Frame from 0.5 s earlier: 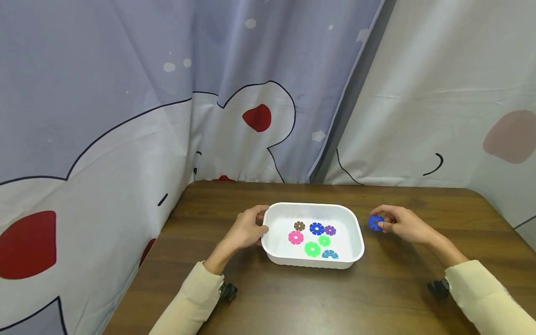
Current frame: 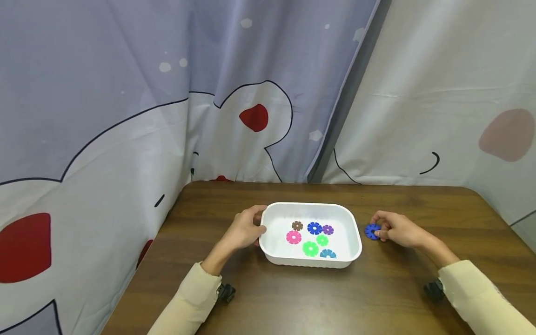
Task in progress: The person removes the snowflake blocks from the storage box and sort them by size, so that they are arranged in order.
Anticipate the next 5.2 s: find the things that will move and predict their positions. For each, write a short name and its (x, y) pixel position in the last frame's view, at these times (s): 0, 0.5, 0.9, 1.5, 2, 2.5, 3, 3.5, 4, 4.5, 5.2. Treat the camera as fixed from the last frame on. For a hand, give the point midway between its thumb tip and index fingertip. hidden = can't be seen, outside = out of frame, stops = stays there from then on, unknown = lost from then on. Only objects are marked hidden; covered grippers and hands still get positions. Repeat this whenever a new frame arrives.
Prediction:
light blue snowflake block: (327, 254) (327, 254) (327, 254) (327, 254) (327, 254) (327, 252) (329, 238) (346, 225) (373, 219) (388, 225) (388, 233)
right hand: (367, 229) (366, 227) (354, 216) (328, 232) (323, 252) (327, 249) (326, 239) (341, 222) (368, 216) (384, 221) (383, 231)

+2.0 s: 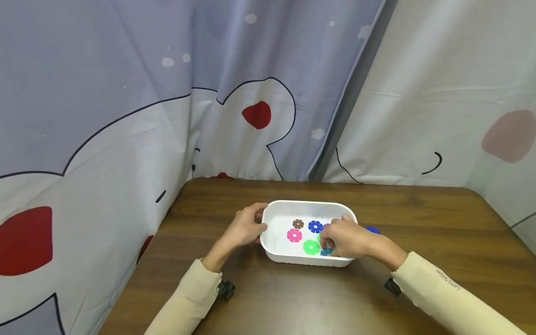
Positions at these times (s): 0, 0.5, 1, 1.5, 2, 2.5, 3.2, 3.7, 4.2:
light blue snowflake block: (327, 252) (328, 251) (330, 237) (348, 224) (375, 219) (390, 224) (390, 233) stops
right hand: (324, 251) (328, 248) (327, 237) (343, 221) (370, 215) (386, 221) (384, 230) (385, 231) (379, 218)

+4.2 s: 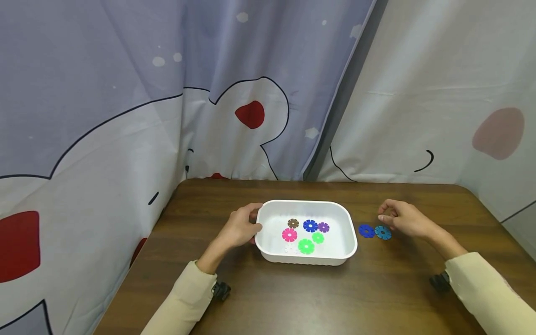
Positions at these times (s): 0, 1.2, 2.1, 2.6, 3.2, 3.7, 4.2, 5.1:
large green snowflake block: (307, 247) (307, 247) (307, 247) (306, 246) (316, 227) (335, 220) (362, 217) (395, 226)
right hand: (373, 216) (323, 222) (301, 243) (302, 245) (308, 228) (328, 220) (355, 215) (390, 223)

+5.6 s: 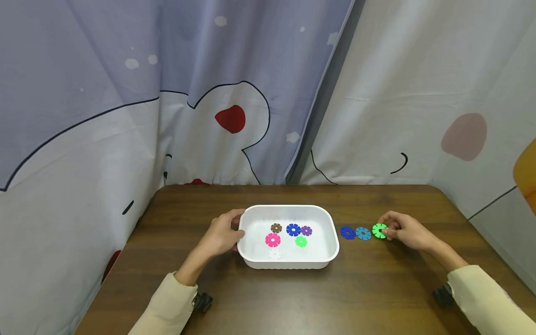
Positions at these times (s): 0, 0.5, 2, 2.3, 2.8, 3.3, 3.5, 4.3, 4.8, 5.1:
large dark blue snowflake block: (293, 230) (293, 230) (293, 230) (293, 230) (293, 230) (292, 230) (292, 230) (297, 227) (311, 218) (328, 213)
right hand: (375, 227) (372, 230) (327, 207) (310, 205) (290, 219) (289, 229) (288, 230) (293, 229) (305, 216) (322, 212)

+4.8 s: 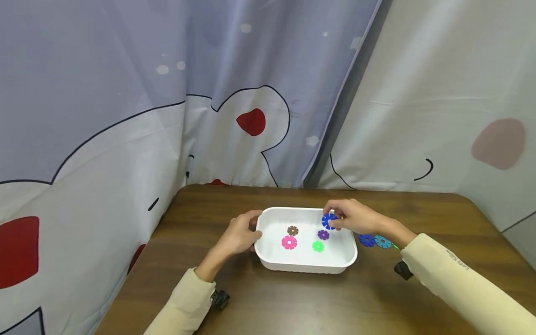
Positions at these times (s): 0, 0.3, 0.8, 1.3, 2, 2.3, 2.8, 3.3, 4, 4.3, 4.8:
large dark blue snowflake block: (329, 221) (346, 218) (374, 218) (398, 234) (419, 242) stops
right hand: (323, 220) (341, 216) (368, 217) (391, 229) (412, 237) (409, 238) (409, 233) (370, 216) (308, 222) (294, 235) (285, 242)

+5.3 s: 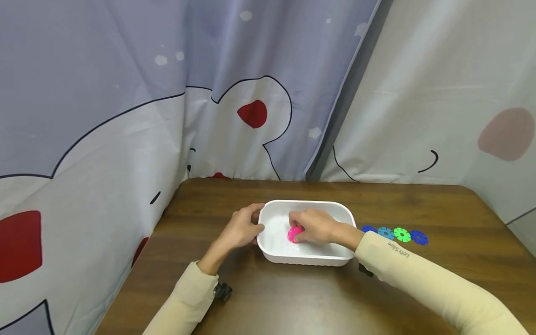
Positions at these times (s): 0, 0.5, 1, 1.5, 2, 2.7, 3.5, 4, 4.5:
pink snowflake block: (296, 234) (305, 223) (322, 218) (343, 216) (374, 219) (413, 225) (441, 236) (439, 238) (440, 240)
right hand: (292, 234) (300, 221) (317, 216) (338, 215) (367, 218) (407, 223) (434, 231) (432, 235) (416, 217)

